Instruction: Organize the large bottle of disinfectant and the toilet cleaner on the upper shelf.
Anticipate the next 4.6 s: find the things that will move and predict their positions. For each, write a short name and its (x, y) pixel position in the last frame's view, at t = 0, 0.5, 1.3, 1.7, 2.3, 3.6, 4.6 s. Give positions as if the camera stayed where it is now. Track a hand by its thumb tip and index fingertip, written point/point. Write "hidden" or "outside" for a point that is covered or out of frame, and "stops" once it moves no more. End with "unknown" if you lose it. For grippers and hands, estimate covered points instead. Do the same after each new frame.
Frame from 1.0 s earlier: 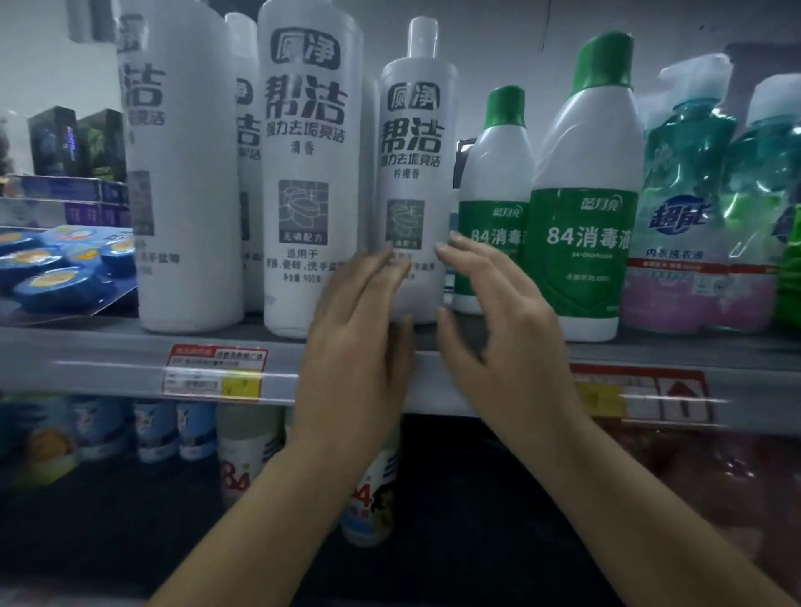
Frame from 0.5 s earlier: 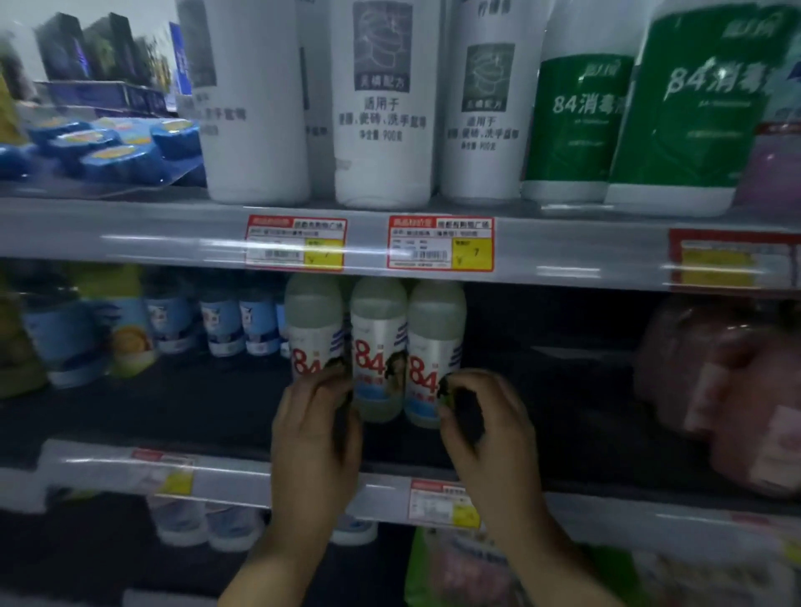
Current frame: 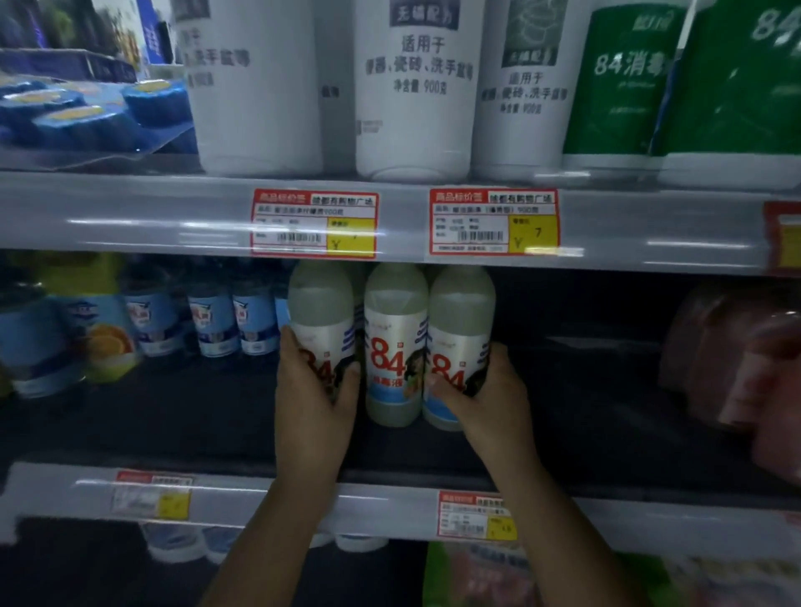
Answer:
small clear 84 disinfectant bottle: (323, 338) (322, 329) (320, 334) (318, 344) (311, 377) (311, 377) hidden
small clear 84 disinfectant bottle: (458, 347) (461, 343) (457, 343) (465, 363) (465, 363) (465, 363) hidden
large white toilet cleaner bottle: (254, 56) (254, 56) (254, 56) (254, 56) outside outside outside
large white toilet cleaner bottle: (417, 56) (417, 56) (417, 56) (417, 56) outside outside outside
large green and white disinfectant bottle: (738, 69) (738, 69) (738, 69) (738, 69) (738, 69) (738, 69) (739, 44)
left hand: (356, 362)/(302, 318) (352, 365)/(307, 324) (349, 374)/(285, 327) (388, 329)/(386, 225) (312, 37)/outside (439, 40)/outside (755, 127)/(713, 44)
right hand: (426, 377)/(459, 348) (438, 379)/(461, 345) (430, 379)/(497, 314) (427, 320)/(429, 258) (399, 103)/(450, 37) (461, 38)/outside (796, 104)/outside

